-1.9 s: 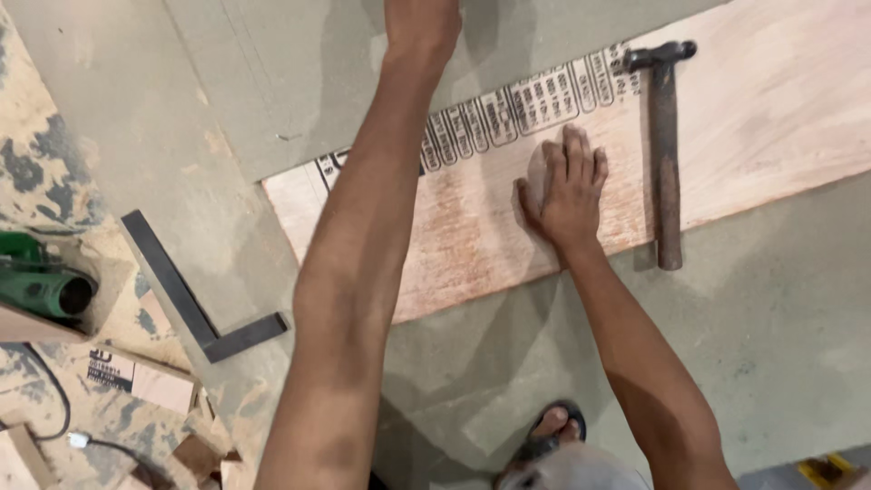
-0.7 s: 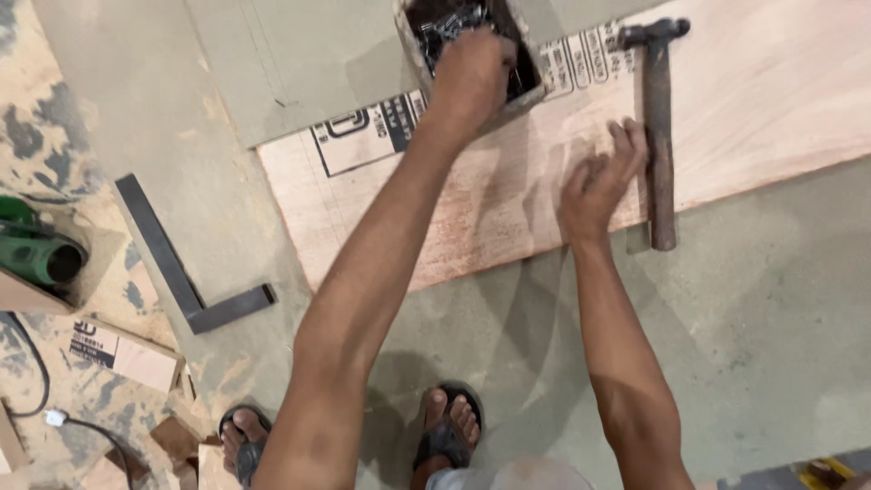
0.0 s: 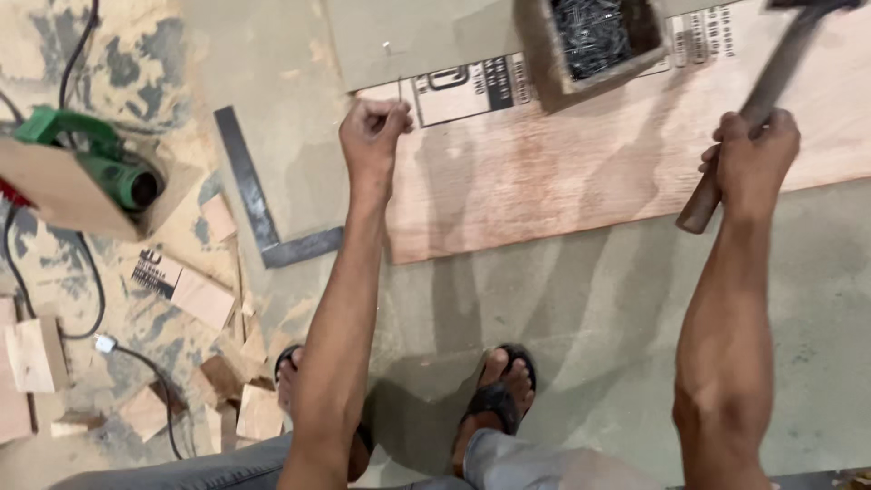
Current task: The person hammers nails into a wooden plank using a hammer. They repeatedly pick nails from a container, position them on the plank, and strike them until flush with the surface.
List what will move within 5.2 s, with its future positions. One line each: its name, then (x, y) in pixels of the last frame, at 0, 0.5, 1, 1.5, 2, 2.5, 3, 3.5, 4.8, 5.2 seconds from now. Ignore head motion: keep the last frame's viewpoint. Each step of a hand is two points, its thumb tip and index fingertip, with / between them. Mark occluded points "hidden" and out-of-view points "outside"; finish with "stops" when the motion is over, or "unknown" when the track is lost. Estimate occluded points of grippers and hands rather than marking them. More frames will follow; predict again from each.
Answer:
ball-peen hammer with wooden handle: (759, 102) (448, 108) (426, 130) (429, 132) (427, 131) (431, 133) (434, 133) (443, 130) (419, 129) (431, 134)
small steel nail: (400, 93) (405, 118) stops
left hand: (411, 106)/(404, 106) (404, 126)/(399, 121) (403, 125)/(398, 120) (404, 130)/(402, 123) (407, 134)/(405, 127) (405, 133)/(404, 126) (405, 132)/(404, 126) (404, 134)/(402, 127) (403, 130)/(401, 122) (407, 130)/(403, 120)
right hand: (732, 121)/(738, 119) (467, 146)/(473, 135) (448, 165)/(452, 159) (446, 168)/(452, 159) (443, 166)/(448, 159) (445, 165)/(446, 170) (447, 166)/(448, 170) (461, 171)/(466, 169) (460, 189)/(474, 166) (463, 186)/(474, 170)

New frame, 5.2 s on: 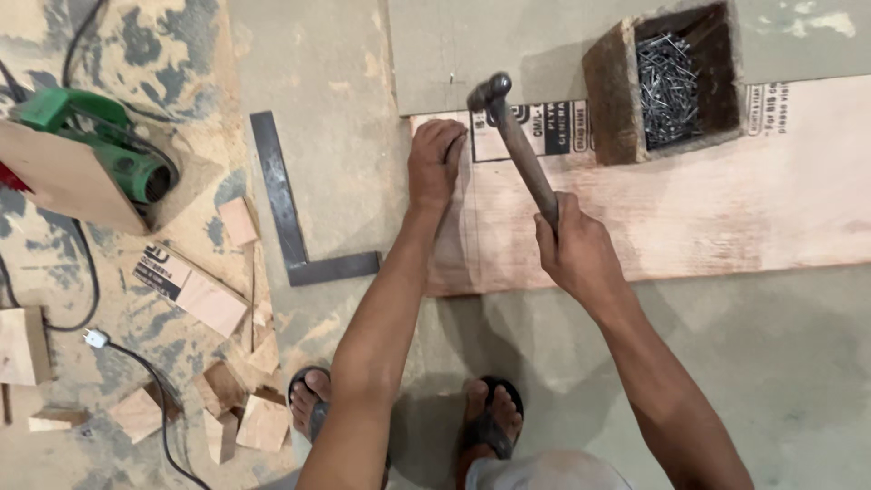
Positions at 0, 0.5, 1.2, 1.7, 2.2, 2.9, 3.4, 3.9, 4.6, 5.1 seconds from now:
ball-peen hammer with wooden handle: (531, 170) (533, 172) (516, 190) (522, 181) (527, 183) (537, 202) (544, 219) (527, 216) stops
small steel nail: (467, 132) (469, 134) (466, 135) (469, 139) (465, 136) (466, 134) (457, 127) (442, 124) (442, 124) hidden
left hand: (466, 142)/(464, 131) (466, 143)/(464, 136) (467, 146)/(464, 138) (471, 146)/(468, 141) (469, 145)/(467, 139) (467, 145)/(463, 134) (459, 137)/(455, 134) (451, 134)/(451, 129) (421, 197)/(417, 169) (471, 237)/(470, 212)
right hand: (540, 220)/(554, 206) (543, 227)/(559, 208) (533, 231)/(550, 215) (532, 230)/(548, 218) (532, 239)/(549, 219) (532, 239)/(546, 232) (537, 252)/(544, 250) (614, 166)/(616, 162) (646, 120)/(634, 117) (579, 200)/(570, 202)

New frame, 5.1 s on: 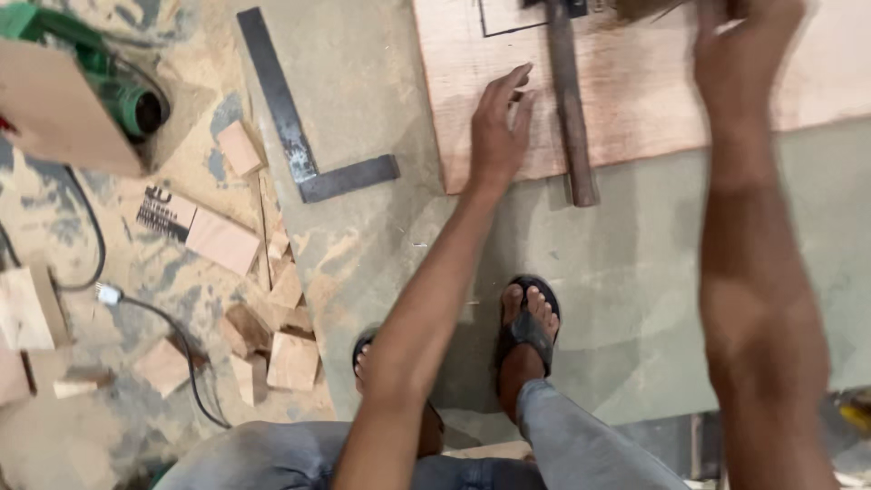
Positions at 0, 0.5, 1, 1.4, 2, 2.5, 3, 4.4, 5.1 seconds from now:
ball-peen hammer with wooden handle: (569, 88) (569, 88) (662, 21) outside (643, 5) (677, 82) (660, 94) (655, 111) (654, 111)
small steel nail: hidden (587, 83) (577, 44) (577, 44) (588, 54) (593, 71) (600, 96) (599, 109) (598, 109)
left hand: (533, 98)/(531, 66) (573, 92)/(576, 80) (574, 61)/(569, 50) (578, 57)/(571, 49) (585, 61)/(579, 51) (591, 82)/(587, 75) (596, 105)/(594, 96) (591, 118)/(594, 107) (590, 120)/(593, 109)
right hand: (674, 15)/(665, 17) (605, 81)/(622, 58) (672, 76)/(676, 48) (672, 58)/(694, 39) (673, 67)/(689, 58) (684, 130)/(680, 138) (659, 147)/(659, 147) (664, 139)/(645, 147) (663, 140)/(645, 148)

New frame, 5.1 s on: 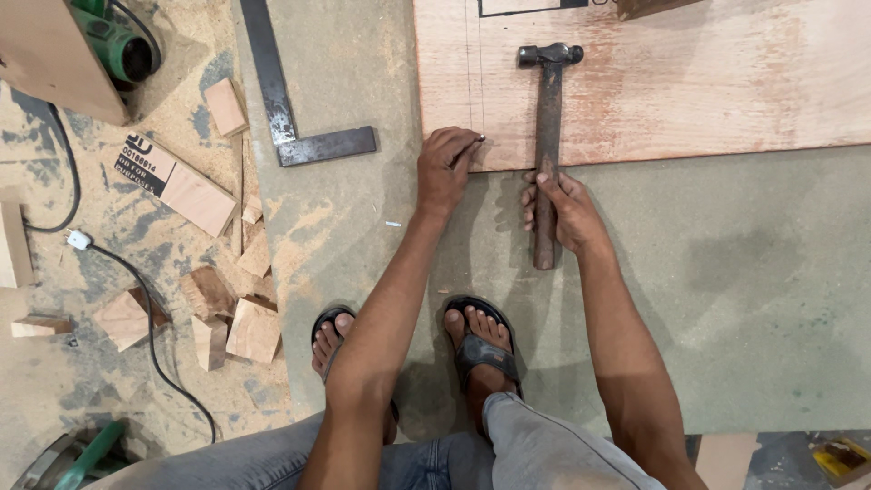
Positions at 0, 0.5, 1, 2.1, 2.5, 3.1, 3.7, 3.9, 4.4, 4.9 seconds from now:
ball-peen hammer with wooden handle: (547, 146) (554, 145) (571, 174) (551, 185) (549, 179) (549, 189) (532, 180) (554, 189) (564, 202) (580, 212)
right hand: (541, 175)/(529, 181) (544, 176)/(543, 185) (556, 213)/(560, 214) (551, 223)/(559, 213) (558, 232)/(574, 208) (549, 239)/(566, 214) (543, 232)/(559, 216) (554, 247)/(574, 225) (552, 247)/(575, 228) (551, 243)/(570, 222)

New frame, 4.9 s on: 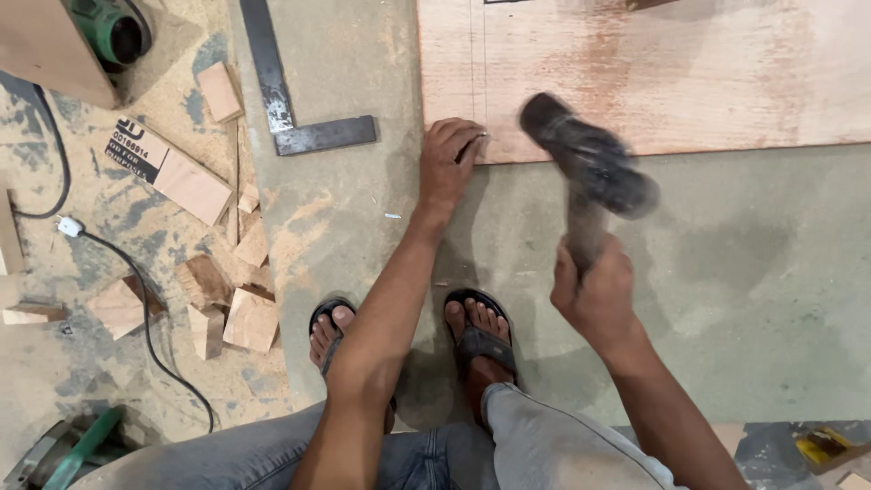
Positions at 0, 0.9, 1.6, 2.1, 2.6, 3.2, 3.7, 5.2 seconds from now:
ball-peen hammer with wooden handle: (587, 211) (601, 241) (556, 186) (560, 196) (610, 155) outside outside outside
square wooden box of nails: (648, 3) (648, 3) (648, 3) (648, 3) (648, 3) outside outside outside
left hand: (477, 141)/(478, 130) (479, 141)/(479, 131) (478, 138)/(478, 131) (476, 144)/(478, 135) (519, 108)/(533, 63) outside outside outside
right hand: (556, 243)/(576, 221) (553, 250)/(567, 241) (546, 221)/(555, 222) (546, 212)/(547, 224) (589, 168)/(595, 170) outside outside outside

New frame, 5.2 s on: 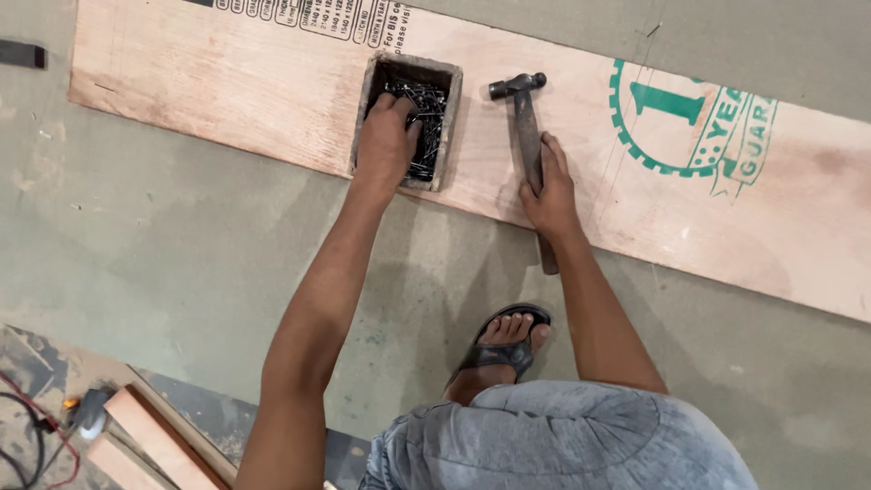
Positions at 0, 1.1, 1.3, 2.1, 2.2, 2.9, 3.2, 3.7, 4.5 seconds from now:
ball-peen hammer with wooden handle: (532, 163) (674, 163) (678, 160) (680, 156) (678, 157) (696, 139) (696, 138) (694, 140) (731, 117)
left hand: (413, 123)/(411, 108) (643, 93)/(642, 88) (643, 89)/(644, 84) (640, 91)/(644, 85) (639, 91)/(644, 85) (651, 88)/(656, 81) (648, 89)/(653, 81) stops
right hand: (528, 181)/(543, 139) (662, 171)/(677, 156) (665, 167)/(673, 155) (665, 165)/(674, 154) (665, 165)/(673, 155) (689, 142)/(687, 134) (688, 141)/(688, 132) (687, 145)/(688, 136) (713, 172)/(759, 109)

